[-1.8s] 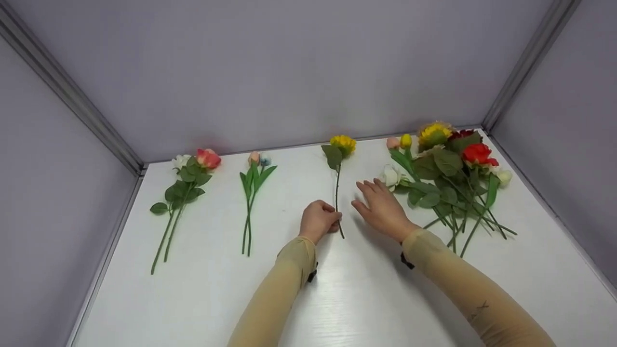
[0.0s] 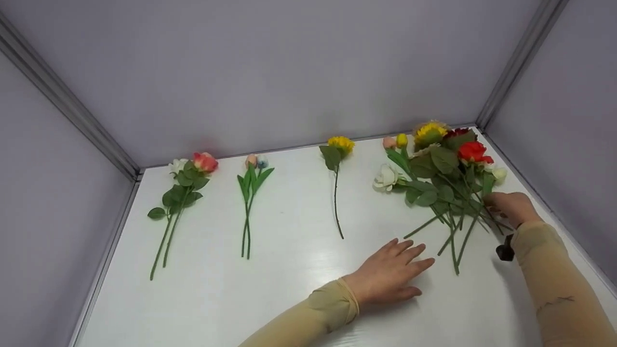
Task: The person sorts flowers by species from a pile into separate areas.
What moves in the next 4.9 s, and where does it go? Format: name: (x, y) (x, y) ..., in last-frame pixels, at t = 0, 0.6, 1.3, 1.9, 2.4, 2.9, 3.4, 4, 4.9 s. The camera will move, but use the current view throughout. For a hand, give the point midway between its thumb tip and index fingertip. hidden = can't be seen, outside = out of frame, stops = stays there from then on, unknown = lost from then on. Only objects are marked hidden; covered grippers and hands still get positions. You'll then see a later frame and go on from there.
white tulip: hidden (487, 188) (364, 184) (338, 189) (335, 193) (332, 195) (300, 194) (258, 199) (265, 199)

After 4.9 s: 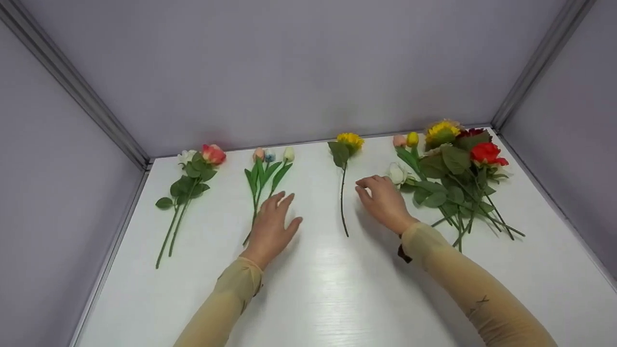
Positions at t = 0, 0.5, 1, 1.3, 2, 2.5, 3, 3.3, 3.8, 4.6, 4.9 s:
red rose: (486, 186) (486, 186) (486, 186) (486, 187) (492, 186) (463, 180) (372, 187) (346, 188) (335, 188) (332, 188) (285, 177)
left hand: (298, 204) (370, 244) (414, 275) (420, 280) (418, 278) (401, 248) (363, 235) (347, 241) (343, 235) (333, 235) (285, 224)
right hand: (357, 186) (444, 174) (492, 187) (484, 190) (487, 183) (460, 171) (374, 177) (350, 178) (338, 192) (333, 192) (314, 202)

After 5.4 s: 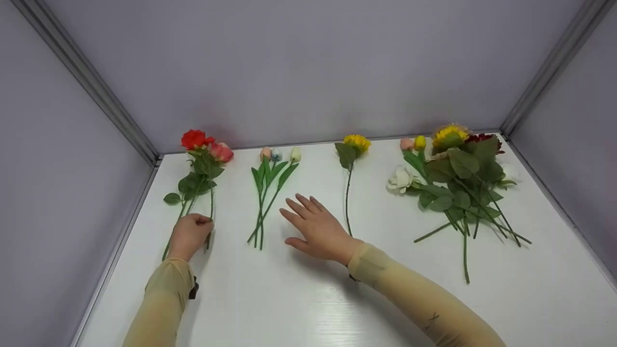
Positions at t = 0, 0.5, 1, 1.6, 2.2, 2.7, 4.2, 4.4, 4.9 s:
yellow sunflower: (471, 173) (471, 173) (471, 173) (471, 173) (471, 173) (470, 173) (355, 174) (330, 178) (331, 181)
left hand: (216, 221) (216, 223) (216, 219) (289, 206) (399, 265) (416, 277) (355, 195) (341, 193) (335, 194)
right hand: (285, 222) (279, 227) (290, 222) (375, 186) (485, 189) (498, 215) (378, 228) (353, 235) (337, 245)

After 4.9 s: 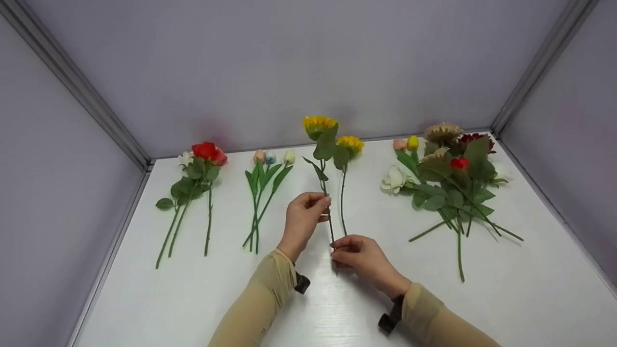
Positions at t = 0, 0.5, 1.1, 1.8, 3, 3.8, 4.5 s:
yellow sunflower: (325, 183) (328, 185) (328, 187) (328, 181) (334, 191) stops
left hand: (330, 196) (332, 201) (333, 203) (333, 191) (337, 197) (420, 257) unknown
right hand: (333, 247) (334, 251) (333, 251) (363, 224) (391, 217) unknown

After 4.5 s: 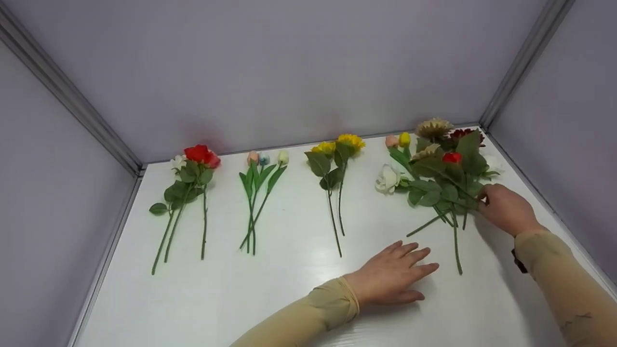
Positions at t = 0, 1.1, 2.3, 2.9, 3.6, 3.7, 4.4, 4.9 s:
beige sunflower: (448, 177) (455, 171) (318, 189) (324, 189) (325, 190) (323, 189) (335, 178) (338, 185)
right hand: (477, 203) (475, 198) (325, 231) (326, 241) (327, 242) (329, 239) (370, 211) (369, 216)

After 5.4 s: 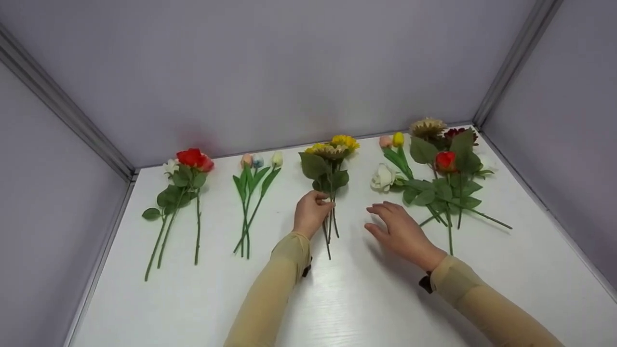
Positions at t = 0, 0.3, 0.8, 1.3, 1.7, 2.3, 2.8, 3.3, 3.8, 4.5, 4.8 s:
large white rose: (429, 193) (429, 193) (429, 193) (429, 193) (427, 192) (427, 188) (414, 174) (321, 179) (297, 186) (303, 186) (296, 187)
left hand: (332, 199) (330, 196) (367, 201) (423, 246) (439, 269) (425, 260) (379, 216) (321, 185) (302, 191) (308, 196) (299, 196)
right hand: (367, 216) (373, 213) (433, 198) (481, 203) (481, 216) (479, 218) (434, 213) (338, 229) (309, 240) (311, 242) (305, 242)

